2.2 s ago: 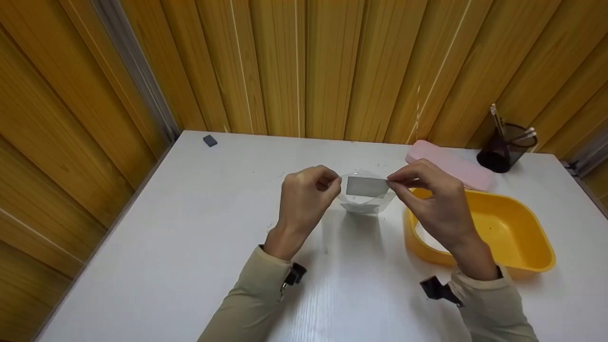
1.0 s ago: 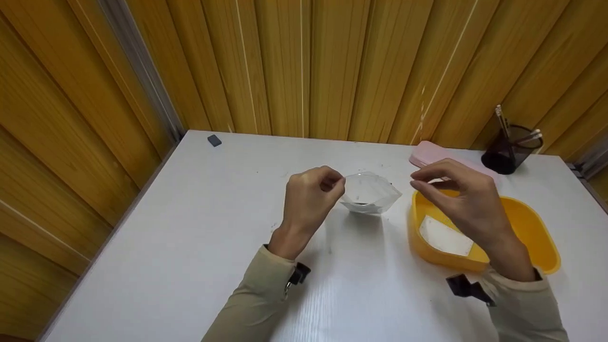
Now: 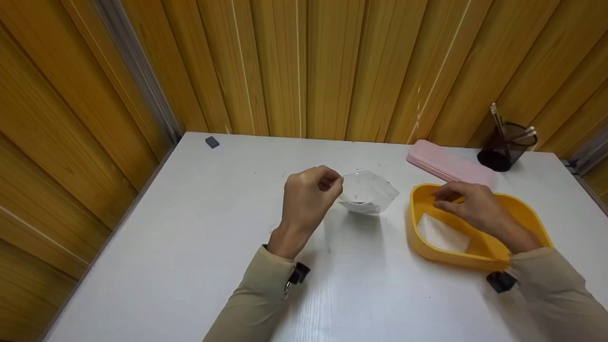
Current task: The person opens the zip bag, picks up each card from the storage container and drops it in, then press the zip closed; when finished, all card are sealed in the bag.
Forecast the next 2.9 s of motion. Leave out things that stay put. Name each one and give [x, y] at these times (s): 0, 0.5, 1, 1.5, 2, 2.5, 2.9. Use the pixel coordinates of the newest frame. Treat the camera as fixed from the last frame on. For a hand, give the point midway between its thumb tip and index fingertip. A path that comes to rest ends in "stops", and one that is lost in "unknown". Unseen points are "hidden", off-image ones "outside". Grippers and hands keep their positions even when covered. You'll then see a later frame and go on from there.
white square card: [444, 234] [444, 234] [443, 235] [448, 232] [456, 225] [451, 198] [440, 176]
right hand: [439, 204] [432, 224] [434, 228] [440, 222] [449, 207] [467, 178] [470, 161]

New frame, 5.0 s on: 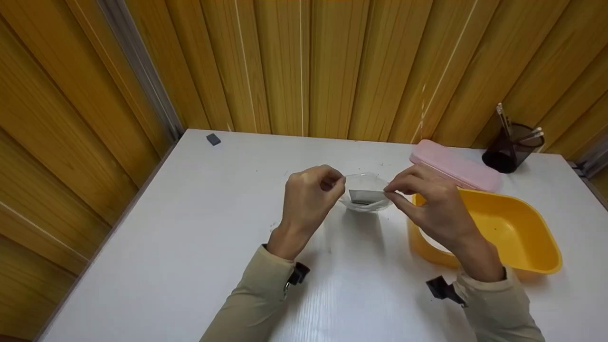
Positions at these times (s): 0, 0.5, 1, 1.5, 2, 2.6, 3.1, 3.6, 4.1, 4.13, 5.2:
white square card: hidden hidden [446, 236] [446, 236] [446, 236] [446, 236] [445, 237] [451, 232] [457, 229] [458, 227] [433, 186]
right hand: [393, 200] [399, 199] [439, 184] [451, 187] [441, 213] [433, 229] [438, 230] [442, 222] [456, 213] [456, 212] [461, 166]

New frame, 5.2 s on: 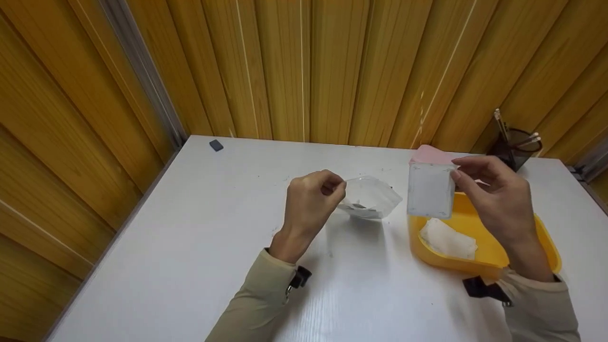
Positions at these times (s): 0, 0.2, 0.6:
white square card: [431, 190] [419, 181] [418, 171]

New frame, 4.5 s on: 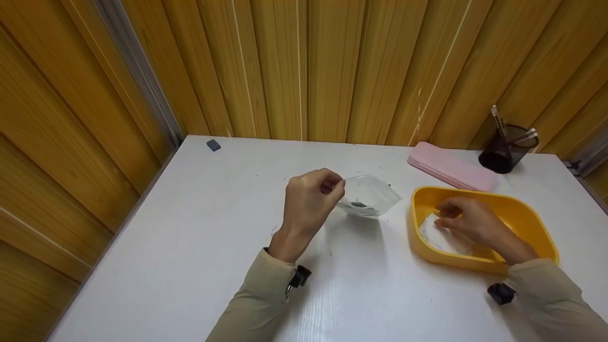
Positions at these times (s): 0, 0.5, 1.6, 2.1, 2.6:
white square card: [445, 235] [445, 236] [457, 232] [453, 210] [429, 184]
right hand: [441, 219] [438, 227] [452, 216] [465, 189] [458, 173]

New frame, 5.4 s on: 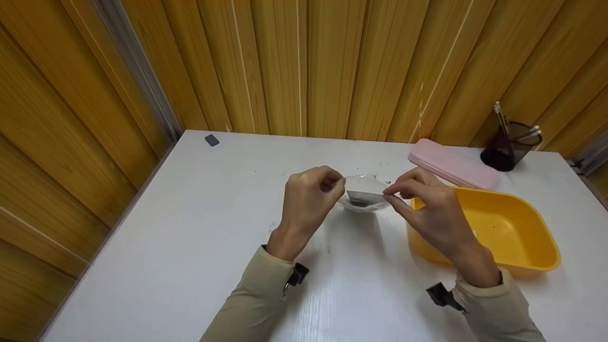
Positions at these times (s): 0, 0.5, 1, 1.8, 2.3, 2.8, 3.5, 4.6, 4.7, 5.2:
white square card: [449, 237] [449, 237] [449, 237] [449, 237] [449, 237] [449, 237] [450, 238] [459, 227] [459, 218] [439, 183]
right hand: [393, 202] [404, 196] [448, 183] [439, 215] [435, 223] [435, 227] [435, 228] [451, 204] [454, 197] [469, 170]

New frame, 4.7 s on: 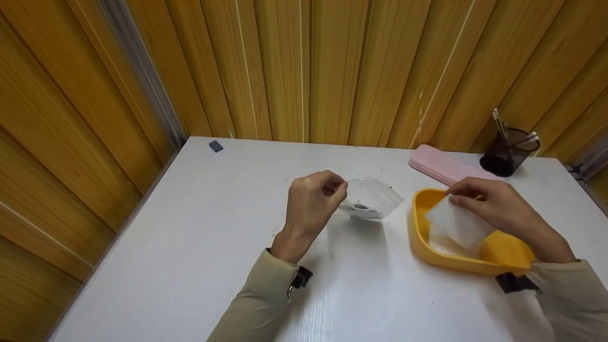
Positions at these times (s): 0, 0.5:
white square card: [460, 221] [440, 187]
right hand: [455, 202] [469, 175]

